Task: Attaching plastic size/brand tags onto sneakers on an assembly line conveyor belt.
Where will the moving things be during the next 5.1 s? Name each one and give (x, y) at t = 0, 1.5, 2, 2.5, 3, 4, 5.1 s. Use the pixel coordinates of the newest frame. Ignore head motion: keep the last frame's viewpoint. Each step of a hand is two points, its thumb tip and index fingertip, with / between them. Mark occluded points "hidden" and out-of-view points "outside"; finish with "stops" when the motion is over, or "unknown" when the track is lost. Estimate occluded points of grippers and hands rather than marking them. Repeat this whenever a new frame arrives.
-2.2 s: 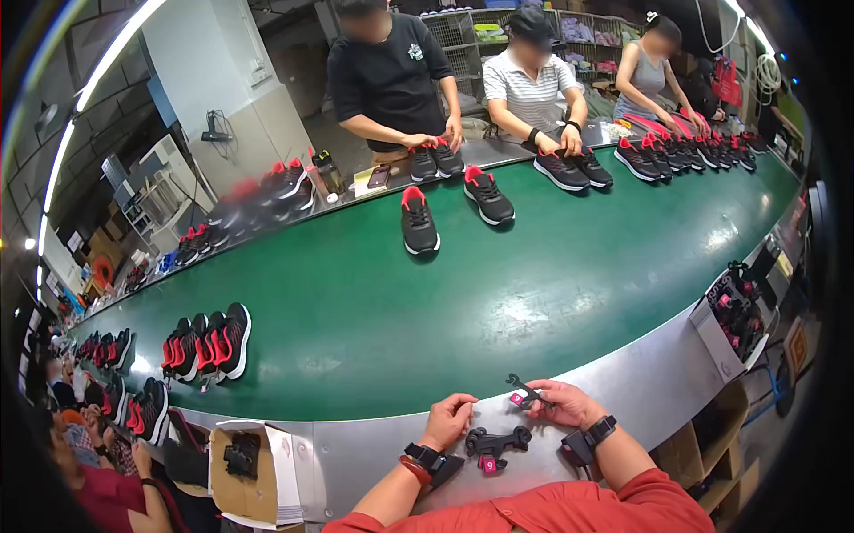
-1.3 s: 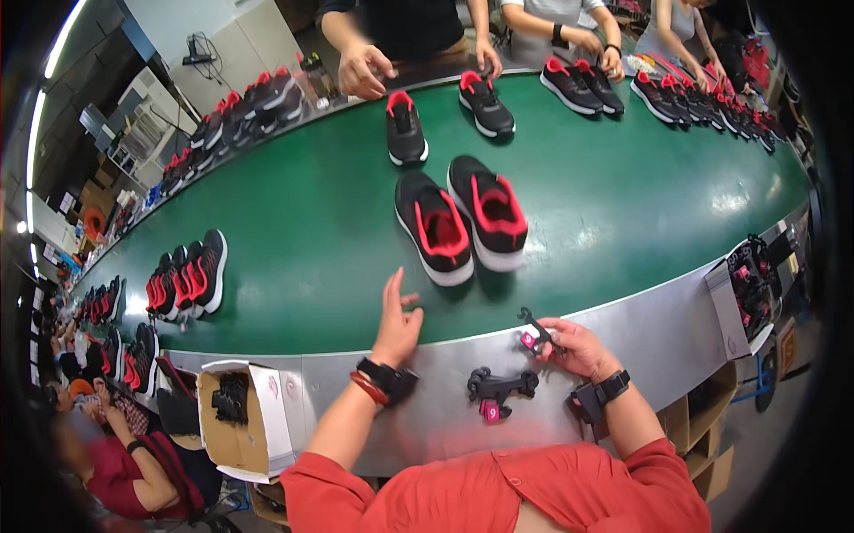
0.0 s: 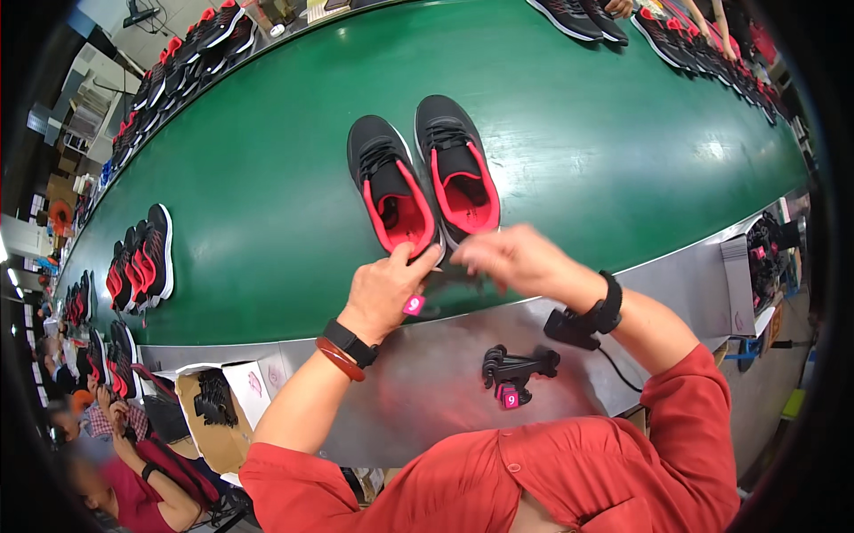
black and red sneaker: (394, 191) (331, 213) (332, 217) (237, 254) stops
black and red sneaker: (458, 171) (389, 180) (393, 199) stops
black plastic hanger tag with pink label: (427, 282) (376, 290) (391, 324) stops
black plastic hanger tag with pink label: hidden hidden hidden (507, 357) (545, 275) (552, 273) (522, 289)
left hand: (419, 275)/(444, 237) (351, 285)/(372, 260) (330, 273)/(352, 237) (472, 279)/(488, 273) (469, 275)/(482, 270) (475, 269)/(487, 265) (374, 253)/(376, 222)
right hand: (466, 258)/(454, 245) (424, 247)/(414, 232) (515, 375)/(510, 344) (519, 361)/(524, 349) (557, 282)/(556, 285) (566, 274)/(560, 280) (544, 291)/(532, 282)

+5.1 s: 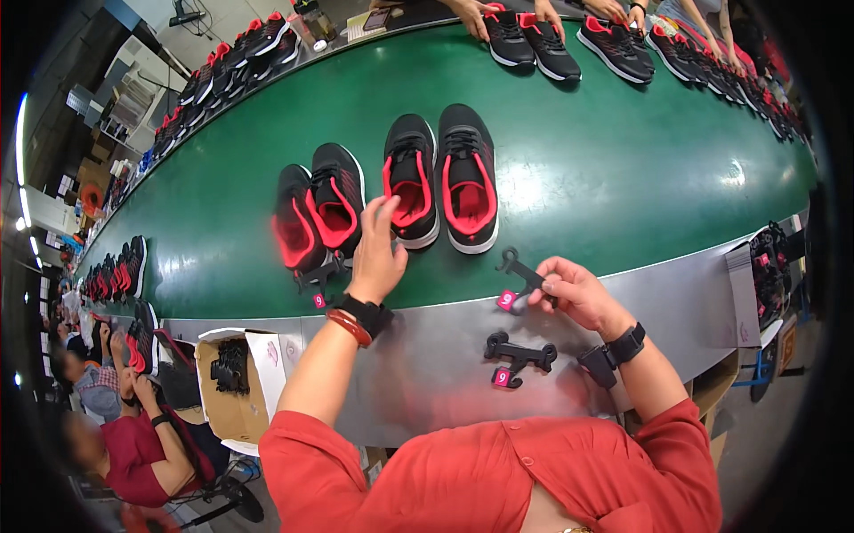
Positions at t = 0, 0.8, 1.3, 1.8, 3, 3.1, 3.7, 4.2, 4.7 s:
black and red sneaker: (411, 180) (379, 184) (382, 193) (371, 198) (347, 203) (346, 204) (333, 212) (323, 218) (319, 223)
black and red sneaker: (467, 177) (467, 177) (446, 188) (461, 165) (435, 154) (429, 155) (419, 153) (403, 178) (392, 185)
black plastic hanger tag with pink label: (524, 280) (424, 300) (402, 255) (405, 247) (393, 242) (392, 243) (378, 237) (366, 250) (360, 251)
left hand: (396, 243)/(399, 215) (396, 269)/(402, 254) (394, 257)/(411, 234) (384, 259)/(397, 252) (371, 257)/(379, 255) (370, 258)/(379, 256) (361, 251)/(369, 251) (348, 266)/(355, 264) (348, 268)/(354, 265)
right hand: (545, 282)/(535, 275) (442, 297)/(427, 285) (450, 250)/(450, 226) (456, 239)/(465, 217) (430, 235)/(428, 219) (428, 239)/(425, 222) (418, 235)/(420, 221) (400, 237)/(408, 215) (397, 244)/(397, 220)

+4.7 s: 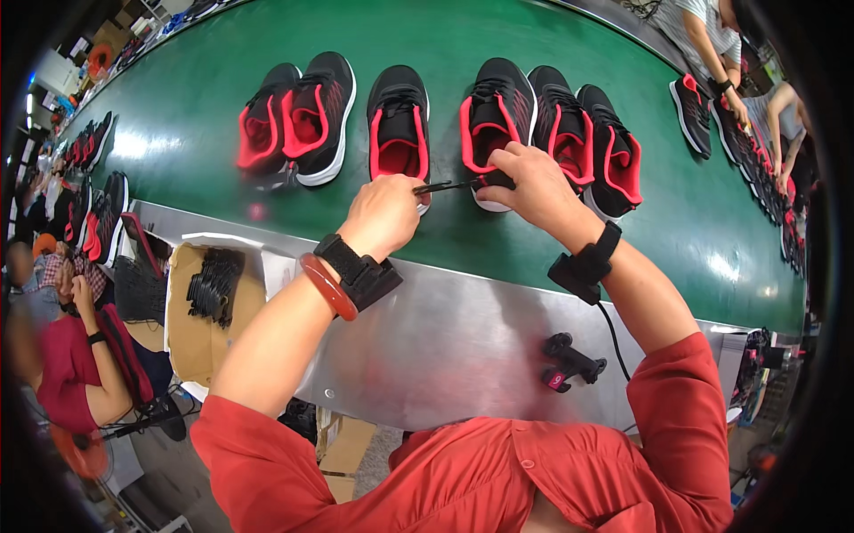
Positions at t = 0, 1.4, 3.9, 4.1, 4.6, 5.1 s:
black and red sneaker: (399, 133) (360, 112) (327, 101) stops
black and red sneaker: (496, 127) (422, 102) (375, 96) stops
black plastic hanger tag with pink label: (440, 187) (395, 165) (339, 167) stops
black and red sneaker: (560, 128) (560, 128) (471, 119) (456, 118) (444, 118) (440, 111)
black and red sneaker: (610, 151) (610, 151) (549, 123) (527, 116) (521, 114) (506, 120)
black plastic hanger tag with pink label: hidden hidden (487, 182) (483, 185) (479, 178) (479, 202)
left hand: (414, 200)/(419, 199) (358, 176)/(379, 161) (433, 191)/(472, 166) (437, 192)/(462, 180) (431, 192)/(452, 179) (411, 203)/(460, 179)
right hand: (486, 195)/(497, 168) (442, 166)/(434, 138) (534, 195)/(537, 163) (508, 193)/(523, 168) (508, 193)/(518, 169) (498, 191)/(497, 155)

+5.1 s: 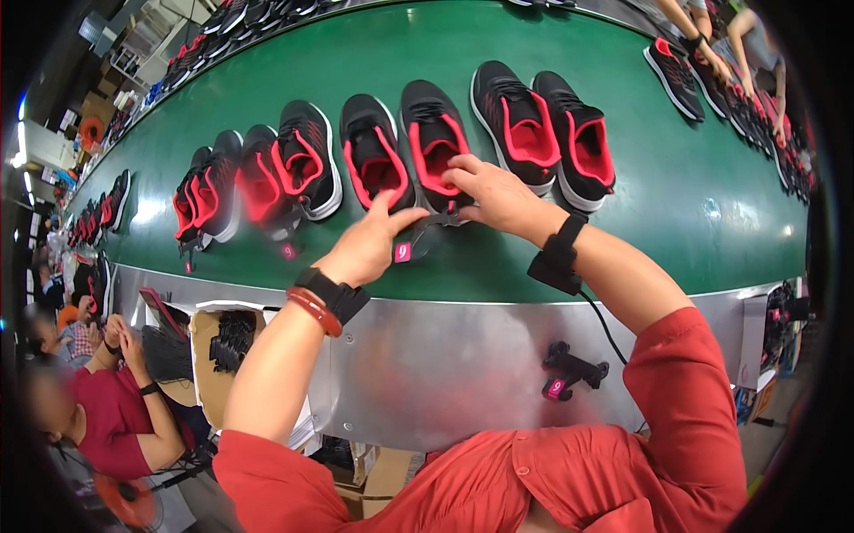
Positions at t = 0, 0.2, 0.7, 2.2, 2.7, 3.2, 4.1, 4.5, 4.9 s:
black and red sneaker: (515, 127) (515, 127) (526, 128) (549, 163) (521, 164) (519, 151) (732, 283) stops
black and red sneaker: (578, 140) (578, 140) (578, 140) (574, 141) (572, 146) (571, 150) (760, 289) stops
black plastic hanger tag with pink label: hidden hidden (579, 362) (534, 229) (530, 219) (514, 239) (467, 237) hidden hidden
left hand: (377, 243)/(418, 210) (364, 220)/(400, 185) (493, 181)/(501, 167) (497, 242)/(521, 216) (489, 235)/(503, 219) (471, 237)/(496, 218) (520, 318)/(530, 301) (534, 317)/(540, 315) (527, 309)/(533, 309)
right hand: (458, 214)/(449, 179) (520, 266)/(516, 245) (576, 380)/(587, 364) (570, 199)/(565, 177) (554, 221)/(559, 197) (541, 221)/(535, 190) (554, 367)/(564, 345) (557, 363)/(560, 337) (562, 362)/(564, 337)

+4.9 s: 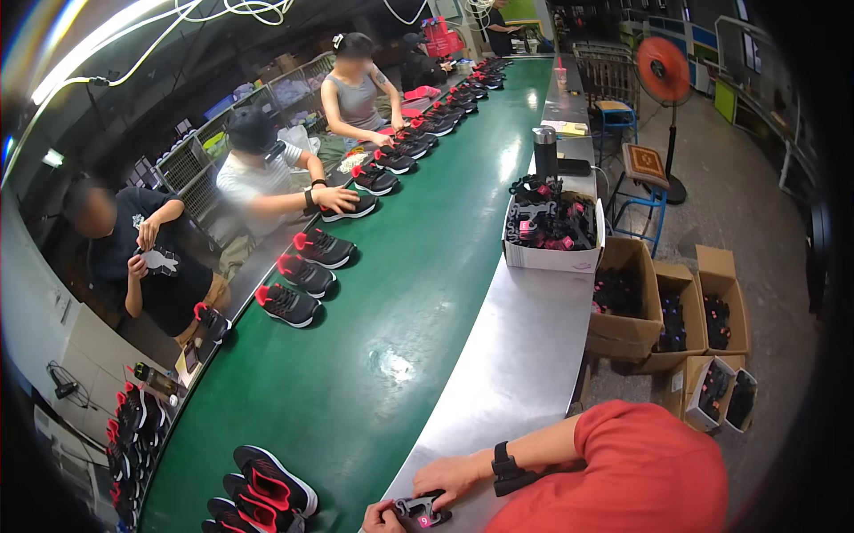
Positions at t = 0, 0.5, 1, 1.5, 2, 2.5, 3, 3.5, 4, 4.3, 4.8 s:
black plastic hanger tag with pink label: (419, 509) (415, 505) (414, 506) (416, 506) (416, 505) (415, 499) (412, 497) (408, 498) (416, 496) (419, 479) (418, 468)
right hand: (435, 508)/(419, 497) (432, 505)/(416, 495) (431, 505)/(417, 495) (432, 505)/(418, 495) (433, 502)/(416, 494) (432, 499)/(415, 490) (428, 496)/(414, 487) (427, 496)/(412, 487) (428, 495)/(413, 485) (430, 485)/(411, 471) (431, 473)/(413, 461)

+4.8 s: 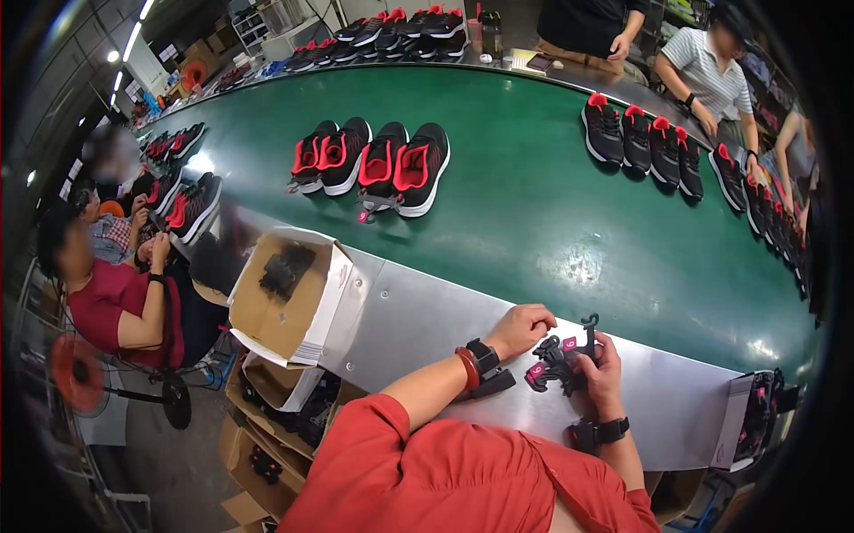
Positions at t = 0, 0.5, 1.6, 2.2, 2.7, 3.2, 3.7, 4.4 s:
black plastic hanger tag with pink label: (583, 341) (587, 343) (591, 350) (581, 337) (576, 323) (575, 322) (568, 329) (574, 325)
left hand: (543, 323)/(552, 324) (544, 326)/(555, 326) (598, 336)/(618, 330) (520, 278)/(526, 276) (502, 259)/(509, 258) (511, 266)/(520, 264) (514, 276)/(522, 274) (498, 266)/(495, 248)
right hand: (579, 356)/(589, 335) (582, 359)/(589, 338) (586, 358)/(592, 337) (576, 351)/(583, 333) (573, 339)/(581, 318) (571, 338)/(578, 318) (565, 344)/(572, 324) (575, 343)/(581, 326)

